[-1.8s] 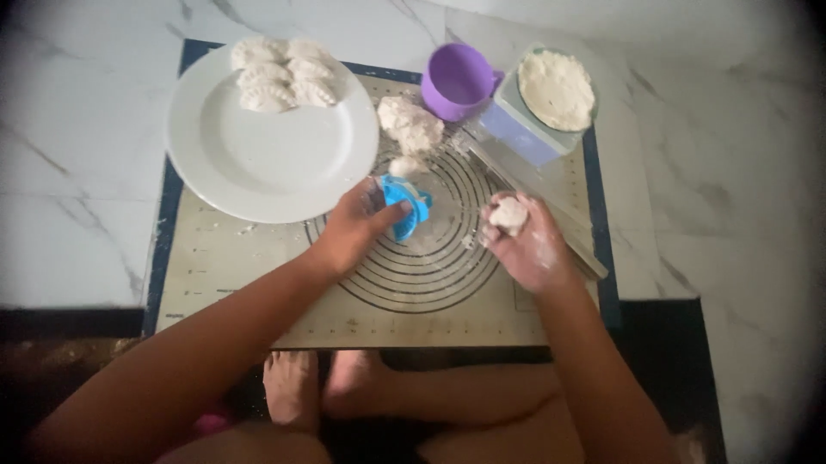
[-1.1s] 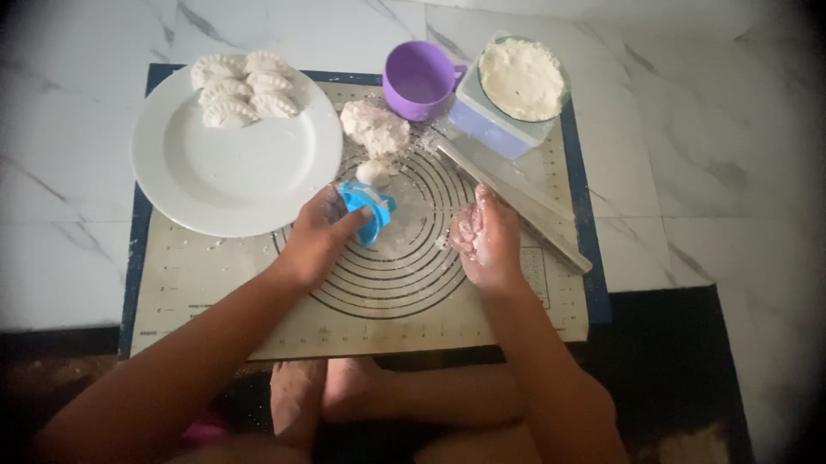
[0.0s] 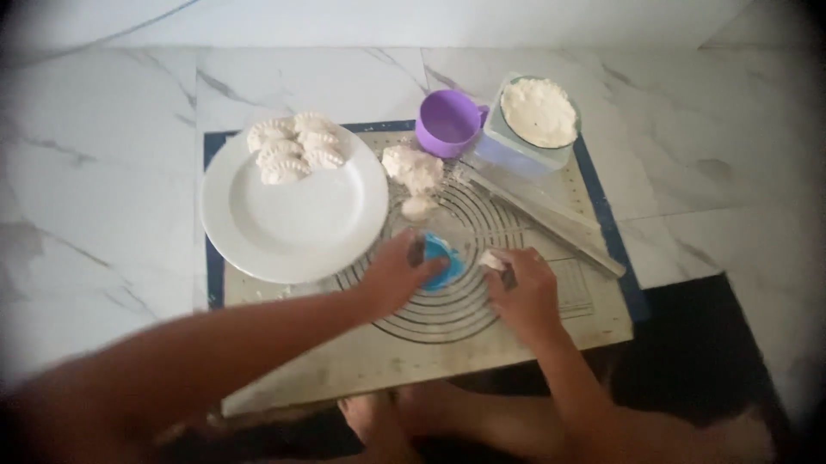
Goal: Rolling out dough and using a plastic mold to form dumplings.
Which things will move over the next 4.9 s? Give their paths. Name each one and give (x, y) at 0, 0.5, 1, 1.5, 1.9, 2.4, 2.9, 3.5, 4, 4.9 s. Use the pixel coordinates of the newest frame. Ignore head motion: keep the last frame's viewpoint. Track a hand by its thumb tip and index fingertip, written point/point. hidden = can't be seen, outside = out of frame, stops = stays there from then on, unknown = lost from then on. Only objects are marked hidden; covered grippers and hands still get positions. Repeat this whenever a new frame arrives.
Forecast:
blue plastic dumpling mold: (440, 263) (434, 268) (428, 272) (429, 282) (431, 281) (429, 279) (431, 277) (430, 276) (419, 267) (418, 266)
small piece of white dough: (492, 260) (490, 263) (491, 269) (508, 280) (513, 279) (501, 277) (498, 277) (494, 277) (447, 247) (488, 268)
left hand: (457, 259)/(437, 253) (440, 267)/(424, 265) (438, 273)/(421, 271) (424, 291)/(421, 279) (426, 294)/(427, 279) (428, 287)/(421, 279) (427, 286)/(428, 270) (426, 284)/(427, 269) (426, 266)/(419, 266) (427, 261)/(425, 256)
right hand: (488, 274)/(495, 256) (483, 269)/(491, 256) (482, 272)/(494, 259) (502, 290)/(515, 273) (510, 291)/(508, 283) (496, 287)/(507, 269) (493, 287)/(506, 269) (489, 291)/(497, 267) (441, 252)/(442, 240) (482, 273)/(487, 257)

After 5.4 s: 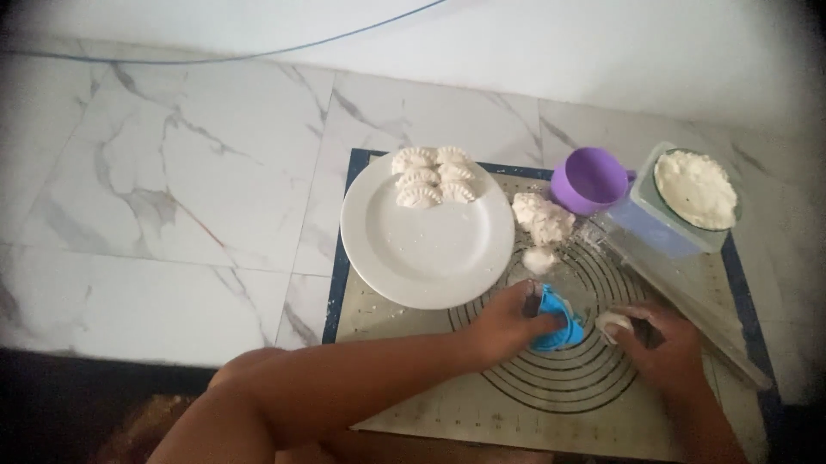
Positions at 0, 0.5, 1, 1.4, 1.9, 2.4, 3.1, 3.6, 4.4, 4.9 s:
blue plastic dumpling mold: (558, 320) (559, 319) (558, 321) (551, 311) (543, 300) (552, 296) (552, 272) stops
small piece of white dough: (613, 325) (616, 326) (616, 327) (602, 318) (562, 269) (540, 261) hidden hidden hidden hidden
left hand: (558, 325)/(560, 313) (561, 323)/(562, 311) (558, 324)/(559, 313) (545, 313)/(553, 304) (551, 298)/(545, 285) (549, 301)/(557, 285) (552, 295)/(536, 250) (549, 319)/(534, 276) stops
right hand: (611, 335)/(616, 314) (616, 335)/(619, 316) (617, 338)/(618, 317) (597, 328)/(604, 309) (562, 269)/(557, 254) (536, 290)/(537, 262) (564, 296)/(566, 280) (556, 299)/(563, 282) (558, 297)/(564, 279) (561, 295)/(566, 275)

